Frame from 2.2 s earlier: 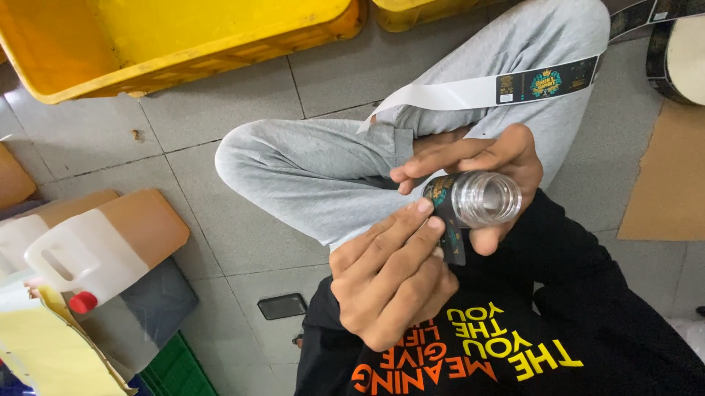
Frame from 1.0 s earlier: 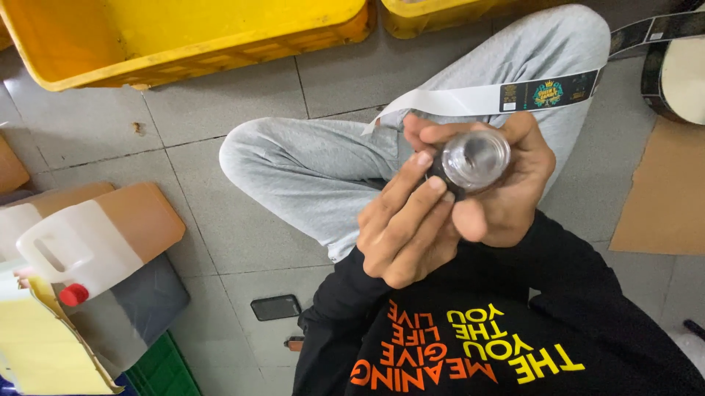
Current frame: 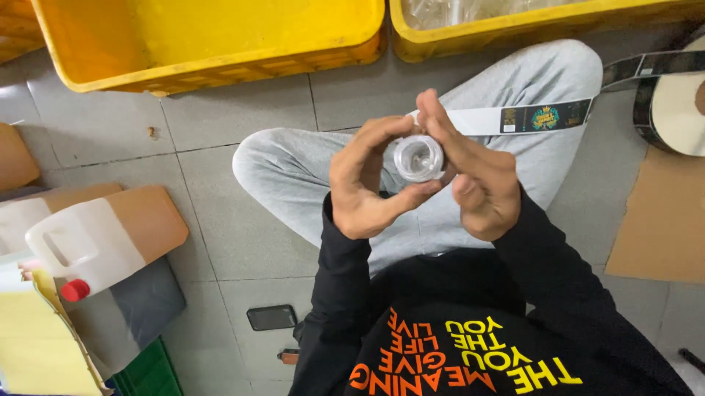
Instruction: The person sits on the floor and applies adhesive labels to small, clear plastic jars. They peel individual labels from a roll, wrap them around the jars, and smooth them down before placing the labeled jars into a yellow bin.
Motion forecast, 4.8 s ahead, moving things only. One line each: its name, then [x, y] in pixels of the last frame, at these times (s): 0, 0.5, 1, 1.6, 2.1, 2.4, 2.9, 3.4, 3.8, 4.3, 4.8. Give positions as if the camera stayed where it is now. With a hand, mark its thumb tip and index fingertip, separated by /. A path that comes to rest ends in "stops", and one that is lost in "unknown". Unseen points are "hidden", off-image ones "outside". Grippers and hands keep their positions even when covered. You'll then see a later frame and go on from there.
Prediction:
clear plastic jar with black label: [418, 160] [339, 83] outside outside outside stops
black adhesive label: [544, 118] [544, 118] [544, 118] [544, 118] [544, 118] [573, 111] [583, 106] [575, 84] [562, 78] [552, 89] [551, 97]
label roll's backing strip: [479, 121] [479, 121] [479, 121] [479, 121] [486, 125] [492, 121] [495, 124] [484, 113] [480, 114] [474, 120] [474, 124]
left hand: [434, 191]/[410, 124] [368, 102]/[339, 54] outside [365, 71]/[360, 67] [449, 156]/[439, 105] [493, 136]/[490, 97] [484, 133]/[487, 118] [479, 119]/[477, 115] [479, 121]/[478, 98] [476, 132]/[481, 106] [477, 132]/[484, 103]
right hand: [455, 180]/[430, 120] [481, 115]/[461, 76] [508, 95]/[505, 69] [528, 97]/[543, 103] [543, 111]/[568, 78] [529, 131]/[559, 123] [495, 125]/[517, 120] [486, 116]/[505, 108] [485, 116]/[495, 109] [481, 128]/[489, 124] [493, 126]/[493, 126]

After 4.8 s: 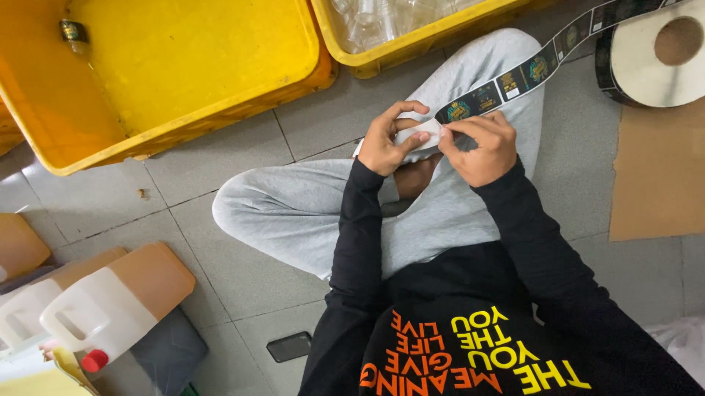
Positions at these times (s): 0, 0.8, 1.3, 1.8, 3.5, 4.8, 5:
clear plastic jar: hidden hidden hidden hidden hidden [431, 103] [443, 111]
black adhesive label: [467, 106] [502, 101] [494, 129] [408, 152] [357, 152] [364, 178] [369, 193]
label roll's backing strip: [425, 130] [439, 117] [437, 113] [353, 107] stops
left hand: [430, 136]/[430, 108] [392, 137]/[388, 112] [380, 130]/[394, 104] [322, 136]/[408, 125] [305, 162]/[328, 140] [293, 196]/[326, 162] [294, 209]/[327, 176]
right hand: [446, 127]/[446, 127] [542, 104]/[541, 98] [546, 128]/[541, 126] [454, 117]/[453, 123] outside/[401, 7] [463, 124]/[402, 84] [480, 124]/[409, 89]

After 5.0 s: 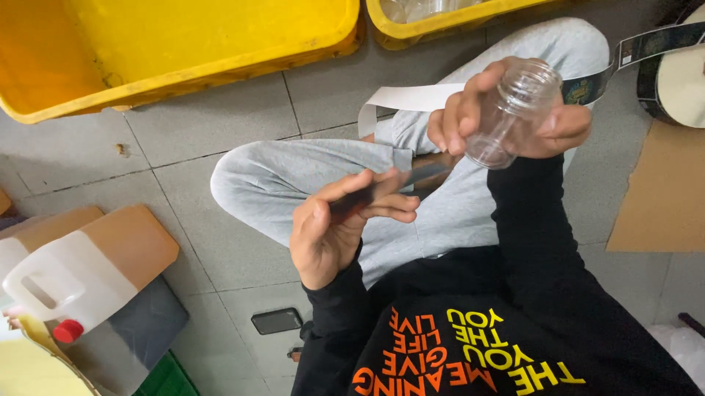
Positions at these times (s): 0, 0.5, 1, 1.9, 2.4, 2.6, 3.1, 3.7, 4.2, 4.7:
clear plastic jar: [511, 113] [493, 110] [490, 120] [489, 108] [498, 120] [499, 123] [500, 128] [485, 90] [481, 104] [484, 104]
black adhesive label: [388, 185] [375, 180] [363, 177] [359, 183] [360, 181] [360, 182] [359, 182] [356, 181] [358, 180] [362, 184]
left hand: [323, 206]/[365, 172] [312, 195]/[355, 164] [300, 193]/[342, 160] [298, 192]/[340, 160] [295, 192]/[338, 160] [295, 192]/[338, 160] [295, 190]/[338, 158] [293, 189]/[337, 158] [292, 190]/[336, 158] [295, 194]/[342, 163]
right hand: [545, 131]/[483, 84] [500, 149]/[460, 91] [541, 174]/[473, 99] [525, 123]/[459, 92] [544, 116]/[451, 100] [542, 114]/[457, 92] [526, 148]/[471, 96] [528, 86]/[457, 44] [510, 121]/[460, 68] [525, 107]/[454, 75]

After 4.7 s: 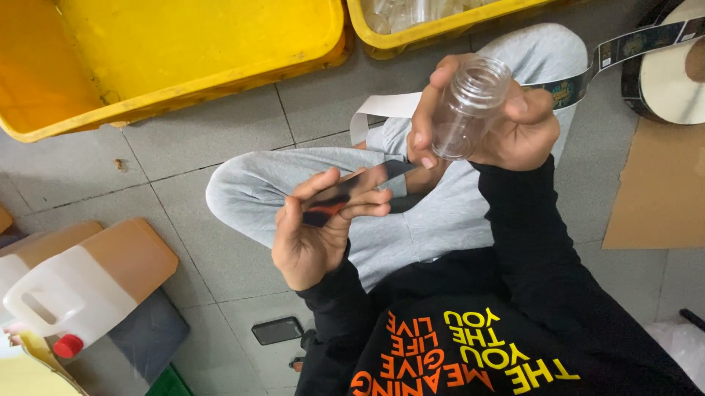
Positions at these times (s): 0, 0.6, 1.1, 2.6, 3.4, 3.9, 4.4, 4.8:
clear plastic jar: [469, 108] [440, 118] [426, 117] [431, 116] [425, 121] [427, 123] [434, 131] [438, 140]
black adhesive label: [355, 188] [349, 170] [350, 162] [358, 168] [364, 174] [381, 171] [397, 166] [404, 168]
left hand: [290, 200]/[335, 169] [293, 201]/[329, 161] [307, 198]/[335, 153] [319, 209]/[343, 161] [340, 219]/[362, 169] [356, 220]/[373, 172] [379, 220]/[390, 174] [393, 220]/[398, 174]
right hand: [509, 110]/[439, 81] [457, 146]/[423, 88] [431, 148]/[419, 83] [440, 149]/[419, 84] [427, 160]/[419, 92] [425, 168]/[421, 95] [434, 196]/[414, 115] [440, 199]/[433, 117]

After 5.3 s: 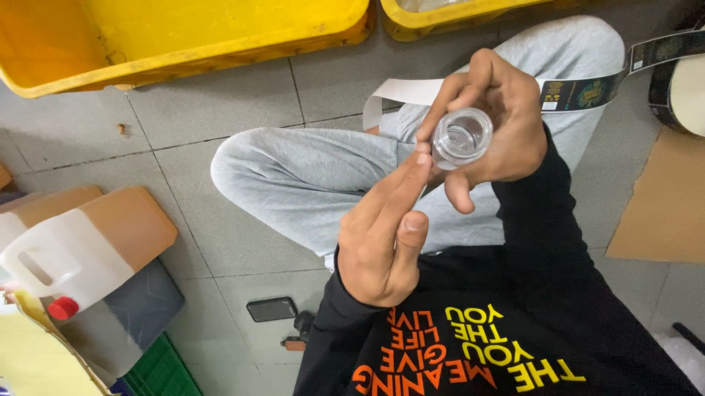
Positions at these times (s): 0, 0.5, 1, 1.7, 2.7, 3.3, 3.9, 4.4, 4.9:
clear plastic jar: [460, 139] [454, 140] [485, 165] [447, 166] [444, 166] [450, 169] [465, 165] [456, 167] [448, 184]
black adhesive label: [427, 165] [430, 168] [448, 159] [417, 165] [410, 181] [414, 178] [421, 182] [421, 165] [425, 162]
left hand: [424, 214]/[428, 163] [434, 211]/[429, 160] [445, 233]/[455, 176] [435, 218]/[414, 156] [421, 204]/[407, 159] [405, 186]/[405, 171] [421, 205]/[409, 180] [446, 201]/[423, 174] [449, 204]/[414, 170]
right hand: [452, 202]/[464, 108] [444, 200]/[469, 104] [505, 197]/[499, 122] [435, 214]/[450, 126] [429, 218]/[439, 137] [441, 220]/[444, 143] [457, 213]/[458, 139] [453, 230]/[469, 141] [423, 204]/[472, 163]

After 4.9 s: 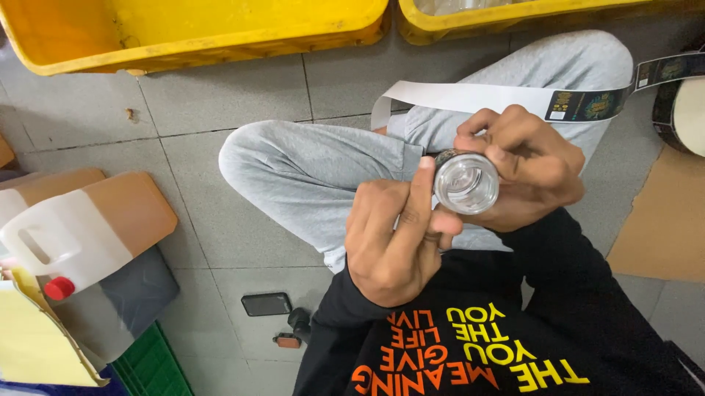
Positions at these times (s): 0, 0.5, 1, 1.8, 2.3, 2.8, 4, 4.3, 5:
clear plastic jar: [465, 183] [455, 174] [455, 154] [444, 176] [419, 142] [397, 126] hidden hidden outside
black adhesive label: [443, 160] [424, 186] [439, 180] [443, 204] [444, 150] [416, 135] hidden hidden outside
label roll's backing strip: [483, 98] [483, 98] [483, 98] [483, 98] [483, 98] [483, 98] [483, 98] [483, 98] [519, 101]
left hand: [465, 202]/[434, 166] [437, 193]/[423, 166] [444, 202]/[430, 188] [452, 214]/[410, 163] [423, 176]/[405, 112] [400, 157]/[372, 93] outside [362, 81]/[358, 67] [388, 102]/[383, 89]
right hand: [436, 203]/[490, 163] [436, 238]/[475, 156] [437, 212]/[489, 130] [435, 226]/[461, 158] [428, 190]/[432, 114] [394, 181]/[449, 91] [503, 116]/[528, 89] [533, 101]/[542, 84] [584, 19]/[605, 0]

